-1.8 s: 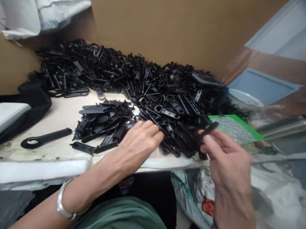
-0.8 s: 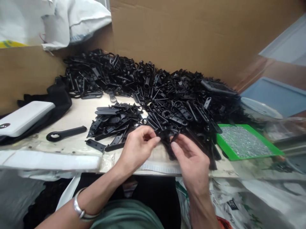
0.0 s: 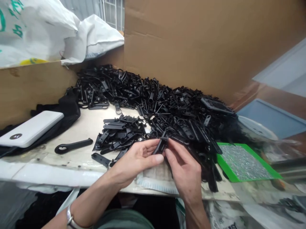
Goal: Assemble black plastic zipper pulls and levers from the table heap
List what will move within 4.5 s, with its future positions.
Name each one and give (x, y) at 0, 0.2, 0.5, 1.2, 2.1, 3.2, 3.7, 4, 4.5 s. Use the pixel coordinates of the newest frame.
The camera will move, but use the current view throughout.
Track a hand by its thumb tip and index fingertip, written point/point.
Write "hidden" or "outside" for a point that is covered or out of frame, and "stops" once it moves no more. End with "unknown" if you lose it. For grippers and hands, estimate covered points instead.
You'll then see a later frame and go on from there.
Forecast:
black ring-ended lever 1: (160, 148) (150, 150) (146, 142) (146, 135) (150, 131) (151, 131) (151, 130) (153, 129) (128, 133)
black plastic cover strip 1: (165, 144) (160, 142) (158, 140) (155, 133) (154, 132) (154, 137) (155, 137) (155, 135) (139, 139)
left hand: (166, 157)/(169, 142) (158, 147)/(165, 145) (154, 142)/(159, 133) (153, 139)/(156, 129) (156, 143)/(156, 128) (153, 142)/(158, 132) (154, 141)/(160, 136) (152, 140)/(155, 144) (134, 144)/(141, 140)
right hand: (168, 149)/(167, 139) (165, 147)/(165, 137) (160, 145)/(162, 137) (155, 138)/(157, 133) (152, 135)/(154, 135) (159, 132)/(158, 126) (156, 135)/(156, 129) (154, 132)/(153, 128) (139, 135)/(139, 134)

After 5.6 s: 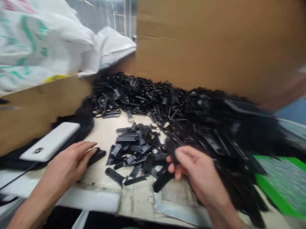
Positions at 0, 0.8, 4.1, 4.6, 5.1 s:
black ring-ended lever 2: hidden (204, 139) (140, 165) (85, 145) (84, 150)
black plastic cover strip 2: (171, 151) (252, 219) (136, 163) hidden hidden
black plastic cover strip 3: hidden hidden hidden (124, 134) (227, 196)
left hand: (101, 149)/(102, 146) (204, 142)/(204, 145) (120, 181)/(132, 168) (83, 147)/(88, 141) (165, 160)/(174, 156)
right hand: (175, 150)/(172, 159) (260, 226)/(245, 218) (144, 157)/(146, 148) (130, 137)/(126, 138) (226, 201)/(226, 187)

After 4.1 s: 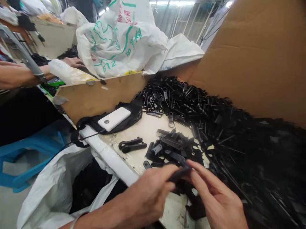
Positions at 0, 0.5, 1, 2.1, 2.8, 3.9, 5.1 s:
black ring-ended lever 2: (179, 174) (130, 130) (127, 133) stops
black ring-ended lever 3: hidden hidden (239, 200) (235, 199) (215, 173) (224, 191) (231, 202)
black plastic cover strip 3: hidden (169, 136) outside (242, 203) (222, 174) (230, 187) (238, 203)
left hand: (167, 181)/(181, 176) (131, 131)/(133, 128) (223, 189)/(237, 191) (252, 215)/(252, 208) (223, 185)/(229, 173) (229, 202)/(244, 194) (237, 215)/(244, 221)
right hand: (193, 170)/(191, 161) (174, 141)/(170, 141) outside (240, 210)/(245, 199) (222, 185)/(225, 176) (237, 186)/(230, 168) (236, 204)/(236, 189)

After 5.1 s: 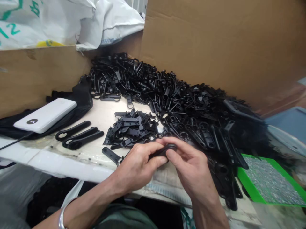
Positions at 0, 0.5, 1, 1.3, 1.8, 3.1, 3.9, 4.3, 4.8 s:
black ring-ended lever 3: (163, 151) (162, 146) (163, 148) (164, 149) (165, 148) (165, 150) (164, 142) (161, 146) (172, 156)
black plastic cover strip 3: (167, 149) (165, 144) (166, 147) (168, 147) (170, 148) (173, 151) (171, 142) (168, 147) (179, 158)
left hand: (167, 157)/(172, 159) (164, 154)/(171, 154) (165, 155)/(171, 153) (166, 159)/(174, 152) (168, 161)/(175, 149) (172, 160)/(180, 153) (175, 157)/(177, 148) (171, 157)/(168, 143) (170, 162)/(174, 159)
right hand: (165, 150)/(164, 140) (167, 142)/(165, 135) (168, 143)/(167, 137) (173, 144)/(171, 138) (170, 152)/(172, 142) (176, 150)/(176, 146) (172, 151)/(176, 135) (172, 157)/(172, 153) (173, 158)/(175, 154)

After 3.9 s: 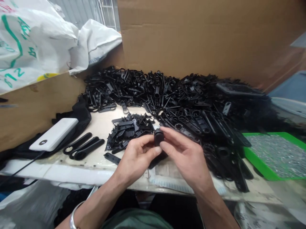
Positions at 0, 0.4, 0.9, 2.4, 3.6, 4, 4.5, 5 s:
black ring-ended lever 3: (158, 137) (157, 142) (168, 149) (159, 158) (89, 139) stops
black plastic cover strip 3: (159, 135) (157, 140) (169, 148) (159, 155) hidden hidden hidden hidden
black ring-ended lever 4: hidden hidden hidden hidden (152, 165) (161, 165) (147, 161) (131, 157)
black plastic cover strip 4: hidden hidden hidden hidden (145, 142) (187, 163) (159, 171) (152, 161)
left hand: (164, 148)/(165, 140) (160, 148)/(156, 137) (160, 153)/(165, 151) (158, 161)/(161, 167) (122, 149)/(125, 144) (151, 162)/(148, 163) (148, 156)/(146, 154) (136, 145)/(146, 151)
right hand: (161, 143)/(162, 128) (163, 149)/(161, 145) (164, 150)/(164, 145) (157, 156)/(155, 147) (149, 145)/(148, 143) (186, 162)/(184, 156) (165, 174)/(160, 171) unknown

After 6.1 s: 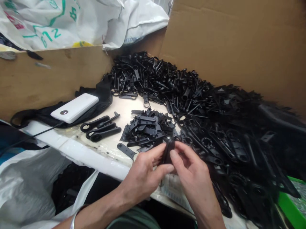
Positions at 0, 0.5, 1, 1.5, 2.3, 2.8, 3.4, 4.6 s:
black ring-ended lever 4: (167, 155) (169, 159) (169, 157) (165, 146) (175, 166) (162, 148) (89, 123) (111, 130)
black plastic cover strip 4: (171, 150) (173, 156) (172, 155) (172, 150) (179, 166) (168, 156) (97, 128) hidden
left hand: (173, 163)/(180, 148) (171, 169)/(180, 168) (169, 165)/(180, 155) (172, 151)/(162, 134) (163, 172)/(173, 177) (172, 147)/(172, 143) (98, 123)/(84, 108) (200, 146)/(201, 150)
right hand: (172, 149)/(169, 143) (175, 150)/(170, 140) (175, 148)/(173, 146) (175, 156)/(178, 151) (166, 168)/(167, 153) (177, 156)/(178, 144) (173, 158)/(170, 157) (147, 160)/(141, 152)

